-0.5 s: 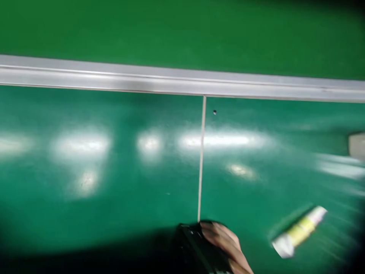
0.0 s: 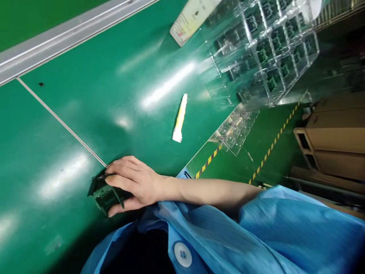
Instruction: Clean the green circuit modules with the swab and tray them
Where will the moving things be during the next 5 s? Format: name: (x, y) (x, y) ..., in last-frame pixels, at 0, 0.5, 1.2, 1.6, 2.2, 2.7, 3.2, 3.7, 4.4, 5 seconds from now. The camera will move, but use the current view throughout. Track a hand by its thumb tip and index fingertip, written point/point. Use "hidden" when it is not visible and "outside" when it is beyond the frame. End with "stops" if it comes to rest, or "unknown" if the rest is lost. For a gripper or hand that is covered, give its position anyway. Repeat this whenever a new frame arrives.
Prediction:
green circuit module: (108, 193) (105, 178) (126, 170) (130, 172) (132, 175) (133, 177) (147, 210) (150, 216) (148, 219) (155, 194)
green circuit module: hidden hidden (103, 187) (111, 193) (113, 196) (110, 200) (119, 215) (121, 218) (125, 218) (130, 210)
right hand: (106, 218)/(102, 183) (98, 195)/(88, 162) (128, 179)/(112, 155) (132, 178)/(120, 156) (135, 182)/(123, 158) (135, 188)/(124, 160) (145, 219)/(134, 194) (149, 224)/(136, 208) (152, 218)/(134, 217) (151, 212)/(143, 181)

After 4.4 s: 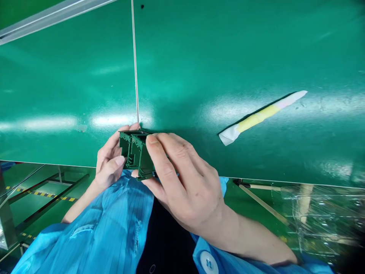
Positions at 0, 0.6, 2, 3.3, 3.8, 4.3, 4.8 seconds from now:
green circuit module: (144, 155) (164, 152) (167, 154) (170, 150) stops
green circuit module: (128, 148) (135, 149) (136, 152) (147, 152) stops
yellow and white swab: (259, 116) (259, 116) (259, 116) (259, 116) (283, 139) (205, 160) (194, 157)
left hand: (127, 153)/(128, 126) (137, 165)/(124, 128) (139, 168)/(131, 133) (140, 173)/(125, 127) (161, 175)/(165, 136) (160, 168)/(164, 142) (160, 165)/(167, 143)
right hand: (146, 162)/(136, 142) (148, 164)/(163, 128) (157, 171)/(164, 127) (199, 155)/(217, 112) (273, 148)/(277, 135) (223, 161)/(204, 154) (219, 156)/(197, 156)

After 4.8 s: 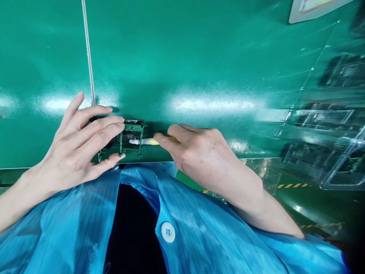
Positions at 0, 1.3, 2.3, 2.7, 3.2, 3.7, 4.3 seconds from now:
yellow and white swab: (154, 142) (147, 148) (144, 142) (199, 142) (213, 104) stops
left hand: (121, 152)/(127, 128) (118, 151)/(126, 124) (118, 153)/(128, 127) (118, 162)/(118, 115) (94, 157)/(68, 103) (106, 154)/(92, 118) (105, 152)/(96, 120)
right hand: (175, 139)/(158, 140) (147, 149)/(153, 155) (157, 137)/(155, 148) (194, 138)/(184, 138) (141, 152)/(153, 105) (133, 150)/(134, 115) (135, 154)/(135, 122)

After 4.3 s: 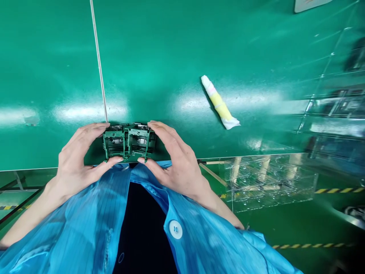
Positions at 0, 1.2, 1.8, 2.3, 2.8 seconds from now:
green circuit module: (140, 142) (179, 126) (181, 120) (157, 91) (187, 92)
green circuit module: (116, 142) (125, 122) (99, 103) (83, 99) (83, 119)
left hand: (118, 153)/(110, 124) (113, 137)/(107, 138) (87, 118)/(79, 122) (38, 73)/(94, 83) (97, 143)/(55, 100)
right hand: (145, 154)/(144, 124) (190, 146)/(173, 149) (184, 137)/(186, 145) (193, 79)/(160, 84) (170, 115)/(205, 78)

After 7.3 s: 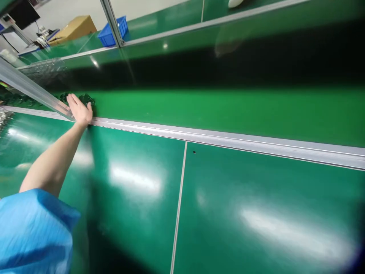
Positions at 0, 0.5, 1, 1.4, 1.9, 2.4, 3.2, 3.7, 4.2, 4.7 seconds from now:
green circuit module: (86, 102) (104, 136) (138, 200) outside outside outside outside outside hidden outside
green circuit module: (68, 100) (87, 131) (122, 189) outside outside outside outside outside outside outside

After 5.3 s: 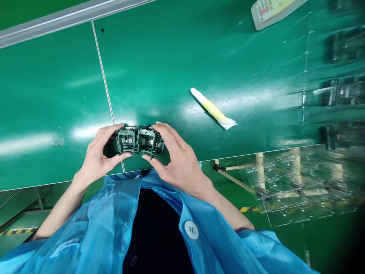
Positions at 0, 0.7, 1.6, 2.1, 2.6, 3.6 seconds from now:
green circuit module: (150, 141) (140, 149) (143, 149) (146, 144) (152, 148) (148, 148)
green circuit module: (128, 141) (120, 146) (121, 146) (120, 147) (127, 150) (121, 150)
left hand: (132, 152)/(124, 125) (126, 163)/(116, 128) (128, 161)/(118, 127) (126, 162)/(110, 128) (126, 166)/(121, 131) (123, 166)/(109, 134)
right hand: (149, 151)/(148, 125) (143, 160)/(138, 128) (144, 159)/(141, 129) (138, 159)/(145, 126) (144, 161)/(153, 129) (140, 165)/(149, 131)

